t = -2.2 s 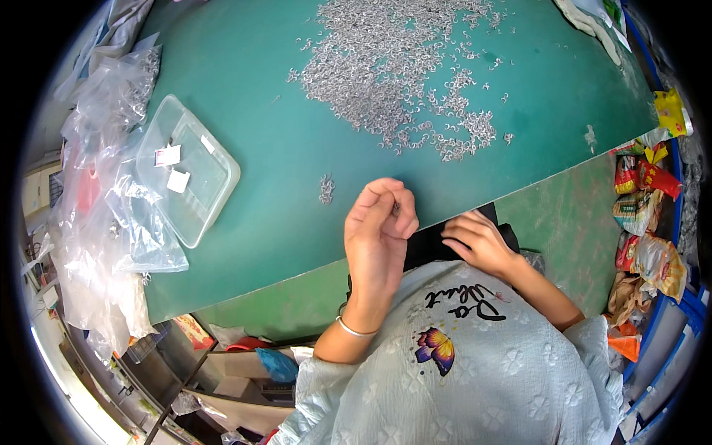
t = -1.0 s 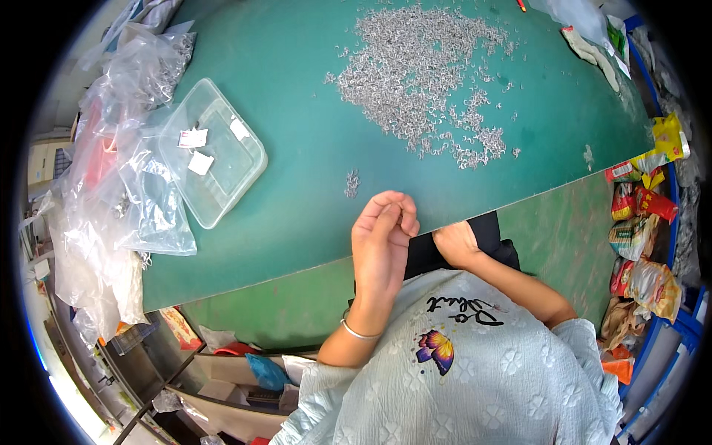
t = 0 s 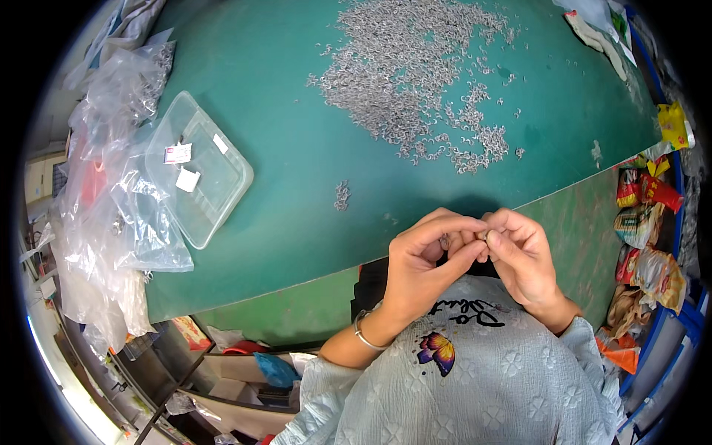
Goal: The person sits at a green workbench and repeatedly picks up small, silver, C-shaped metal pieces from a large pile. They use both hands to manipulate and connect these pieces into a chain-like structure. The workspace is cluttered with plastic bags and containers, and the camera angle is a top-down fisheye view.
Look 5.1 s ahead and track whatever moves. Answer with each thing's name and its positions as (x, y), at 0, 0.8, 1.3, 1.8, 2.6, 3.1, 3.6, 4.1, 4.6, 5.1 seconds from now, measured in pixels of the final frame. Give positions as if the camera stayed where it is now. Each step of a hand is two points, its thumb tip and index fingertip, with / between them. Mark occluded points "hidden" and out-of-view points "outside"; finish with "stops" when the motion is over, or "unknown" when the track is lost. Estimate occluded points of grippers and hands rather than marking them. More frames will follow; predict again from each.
bunch of small silver metal pieces: (445, 240) (446, 231) (442, 225) (441, 226) (442, 221) (451, 207) (458, 214) (457, 211) (456, 209) (462, 217)
small silver C-shaped metal piece: (485, 234) (485, 230) (474, 220) (475, 221) hidden hidden hidden hidden hidden hidden
small silver C-shaped metal piece: hidden hidden hidden (484, 160) (492, 158) (490, 194) (497, 209) (494, 205) (489, 204) (499, 212)
left hand: (481, 249)/(486, 221) (477, 236)/(479, 223) (465, 223)/(465, 219) (466, 226)/(468, 219) (455, 220)/(462, 218) (481, 204)/(481, 186) (488, 216)/(492, 202) (487, 213)/(491, 201) (477, 206)/(484, 200) (488, 218)/(492, 214)
right hand: (492, 234)/(479, 233) (492, 234)/(488, 232) (490, 165)/(494, 149) (486, 167)/(491, 157) (497, 163)/(498, 155) (492, 200)/(492, 185) (496, 213)/(505, 200) (497, 212)/(505, 203) (500, 212)/(503, 190) (498, 215)/(501, 204)

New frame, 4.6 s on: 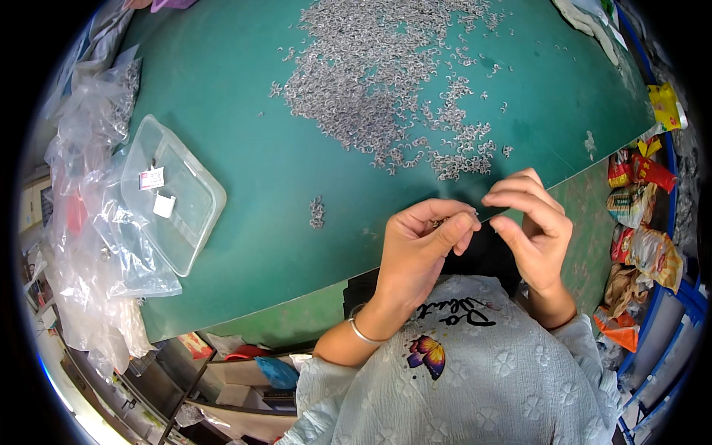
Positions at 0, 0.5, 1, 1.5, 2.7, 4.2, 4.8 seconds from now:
left hand: (462, 218)/(469, 211) (474, 232)/(479, 226) (437, 201)/(454, 192) (438, 204)/(453, 189) (452, 170)/(460, 167) (377, 131)/(377, 132) (411, 154)/(417, 159)
right hand: (487, 222)/(490, 198) (485, 227)/(488, 216) (494, 168)/(497, 157) (492, 162)/(495, 152) (498, 139)/(495, 124) (380, 149)/(371, 135) (419, 123)/(403, 111)

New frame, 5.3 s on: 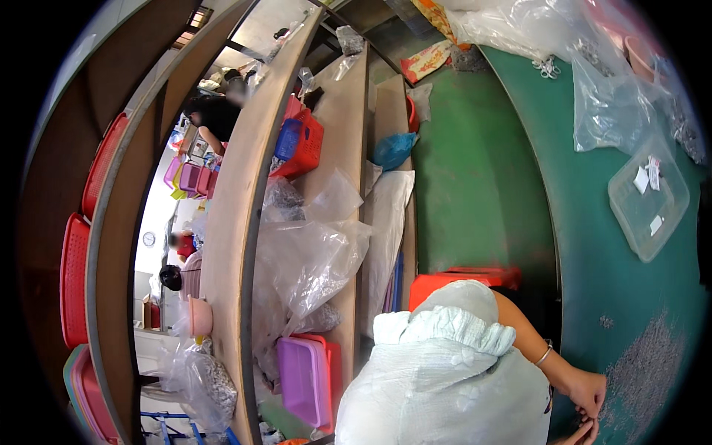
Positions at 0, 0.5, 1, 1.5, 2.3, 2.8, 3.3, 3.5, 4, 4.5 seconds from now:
bunch of small silver metal pieces: hidden hidden hidden hidden hidden (572, 412) (568, 436) (563, 442) outside outside
small silver C-shaped metal piece: hidden hidden hidden hidden hidden (566, 439) outside outside outside outside
left hand: (592, 418)/(585, 420) (594, 418)/(588, 418) (584, 433)/(578, 429) outside/(574, 439) (571, 432)/(570, 432) (572, 418)/(574, 422) outside outside outside outside
right hand: (592, 422)/(595, 417) (596, 419)/(598, 413) (589, 432)/(595, 426) outside/(589, 444) (567, 436)/(572, 438) (562, 441)/outside outside outside outside outside

